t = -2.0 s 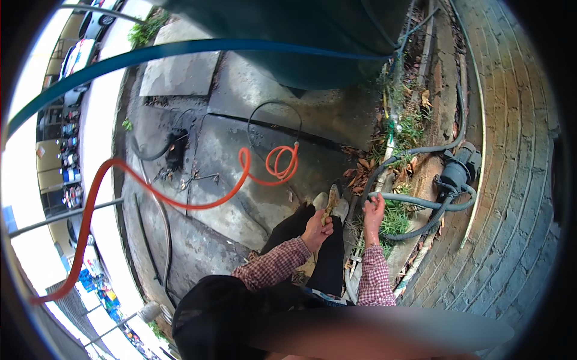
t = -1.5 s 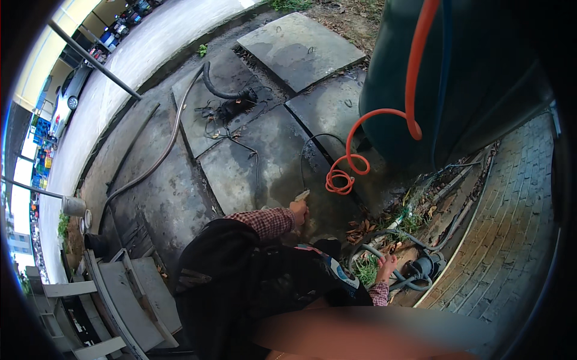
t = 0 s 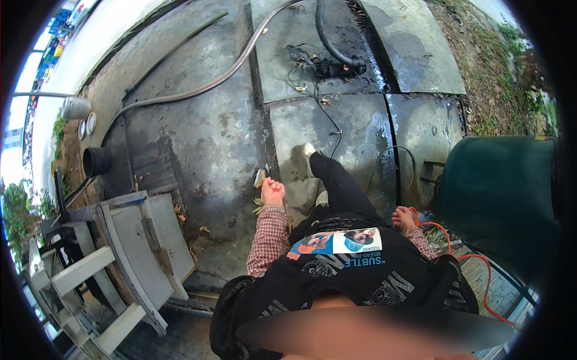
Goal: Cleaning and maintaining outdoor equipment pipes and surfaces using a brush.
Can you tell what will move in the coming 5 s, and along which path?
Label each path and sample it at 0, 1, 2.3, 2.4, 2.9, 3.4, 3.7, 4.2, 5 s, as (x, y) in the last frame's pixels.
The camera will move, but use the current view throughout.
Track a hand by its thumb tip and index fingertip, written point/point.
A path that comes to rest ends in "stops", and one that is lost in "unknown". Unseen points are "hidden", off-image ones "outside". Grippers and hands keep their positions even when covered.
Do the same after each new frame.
wooden paintbrush with black bristles and red tip: (263, 177) (301, 95) (219, 70) (208, 64) (163, 54) (162, 15) outside outside outside
left hand: (264, 176)/(267, 180) (303, 98)/(306, 98) (225, 68)/(227, 66) (217, 60)/(219, 58) (171, 47)/(173, 44) (166, 14)/(168, 14) outside outside outside
right hand: (396, 209)/(395, 207) (358, 139)/(359, 140) (364, 154)/(363, 156) (359, 153)/(356, 155) (308, 19)/(311, 21) (302, 44)/(303, 50) (277, 19)/(280, 23) outside outside

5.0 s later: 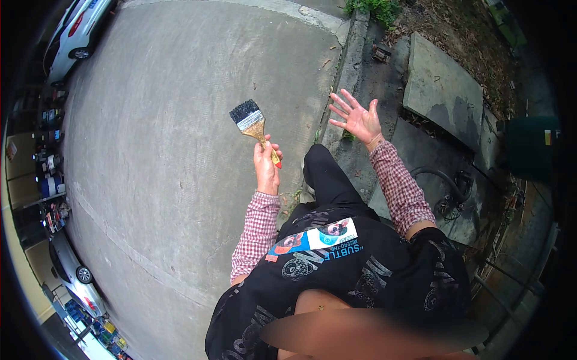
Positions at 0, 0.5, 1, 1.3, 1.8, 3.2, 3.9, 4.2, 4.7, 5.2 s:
wooden paintbrush with black bristles and red tip: (255, 130) (266, 2) outside outside outside outside outside outside outside outside
left hand: (268, 142)/(269, 137) (271, 16)/(272, 14) outside outside outside outside outside outside outside outside
right hand: (377, 97)/(341, 91) (332, 9)/(315, 6) outside outside outside outside outside outside outside outside

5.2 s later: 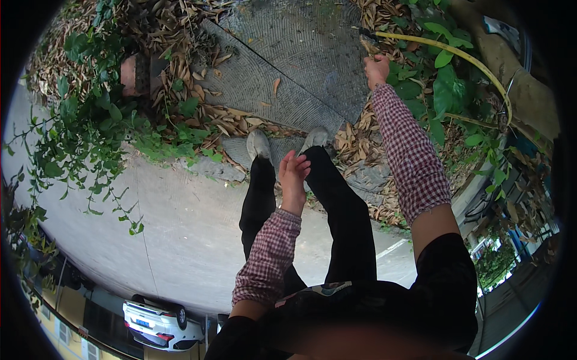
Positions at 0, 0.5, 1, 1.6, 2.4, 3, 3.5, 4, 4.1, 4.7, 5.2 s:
wooden paintbrush with black bristles and red tip: (371, 49) (356, 41) (349, 37) (342, 41) (345, 51) (347, 59) stops
left hand: (293, 154)/(295, 149) (329, 120)/(331, 116) (351, 77)/(354, 74) (341, 73)/(345, 73) (325, 1)/(335, 0) (351, 15)/(354, 14) (345, 14)/(363, 20) (362, 21)/(368, 20) (362, 21)/(369, 22) (362, 19)/(364, 20) (364, 17)/(368, 28)
right hand: (369, 58)/(378, 57) (357, 52)/(362, 44) (348, 49)/(348, 40) (344, 53)/(345, 45) (328, 17)/(335, 5) (356, 21)/(342, 19) (368, 21)/(362, 18) (371, 21)/(367, 30) (373, 23)/(368, 31) (387, 32)/(358, 18) (392, 44)/(364, 27)

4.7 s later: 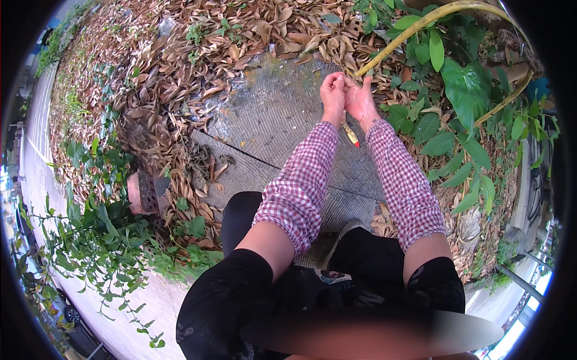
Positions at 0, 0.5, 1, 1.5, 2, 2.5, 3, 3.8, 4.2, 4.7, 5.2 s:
wooden paintbrush with black bristles and red tip: (346, 128) (346, 128) (346, 128) (346, 128) (346, 128) (346, 128) (346, 128) (346, 128) (346, 128) (339, 117) (340, 112)
left hand: (341, 75)/(344, 75) (343, 72)/(353, 82) (336, 72)/(348, 75) (359, 87)/(353, 77) (348, 81)/(345, 85) (366, 85)/(360, 76) (354, 75)/(348, 72) (364, 74)/(360, 73) (333, 73)/(332, 70) (267, 51)/(270, 51) (238, 68)/(246, 66)
right hand: (373, 75)/(337, 76) (384, 85)/(348, 83) (384, 82)/(344, 80) (389, 73)/(361, 65) (370, 72)/(349, 70) (377, 74)/(359, 74) (358, 73)/(333, 72) (354, 74)/(346, 73) (346, 76)/(327, 75) (348, 124)/(355, 118) (344, 126)/(349, 124)

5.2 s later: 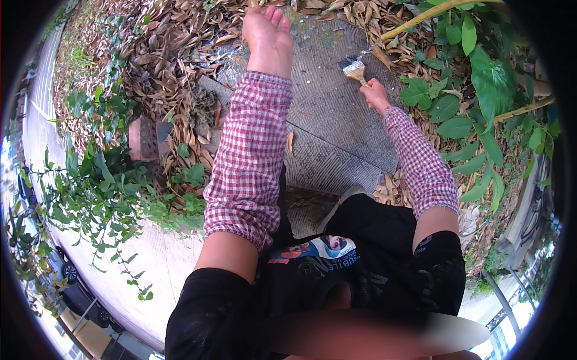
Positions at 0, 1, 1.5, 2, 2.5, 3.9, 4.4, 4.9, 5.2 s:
wooden paintbrush with black bristles and red tip: (358, 74) (353, 72) (354, 77) (355, 73) (357, 64) (355, 71) (355, 71) (354, 65) (352, 62)
left hand: (255, 12)/(262, 12) (261, 2)/(270, 2) (263, 2)/(271, 2) (264, 3)/(270, 0) outside (268, 3)/(272, 2) stops
right hand: (360, 88)/(366, 87) (373, 76)/(377, 77) (379, 77)/(382, 87) (383, 77)/(377, 81) (390, 63)/(381, 71) (386, 70)/(375, 79) (391, 66)/(385, 71) (393, 63)/(393, 59) (398, 54)/(398, 52)

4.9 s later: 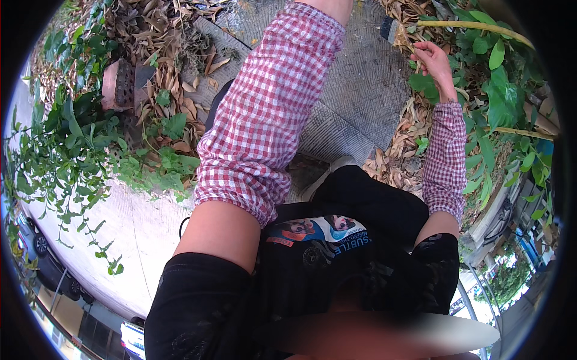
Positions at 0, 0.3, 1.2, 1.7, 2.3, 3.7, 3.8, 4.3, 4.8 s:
wooden paintbrush with black bristles and red tip: (403, 40) (405, 35) (407, 36) (403, 33) (402, 34) (421, 33) (427, 34) (408, 39) (401, 33)
right hand: (415, 48)/(414, 45) (422, 42)/(421, 40) (427, 33)/(428, 33) (421, 31)/(424, 31) (417, 28)/(423, 28) (443, 34)/(447, 30) (451, 36)/(455, 31) (433, 40)/(436, 33) (425, 36)/(429, 27)

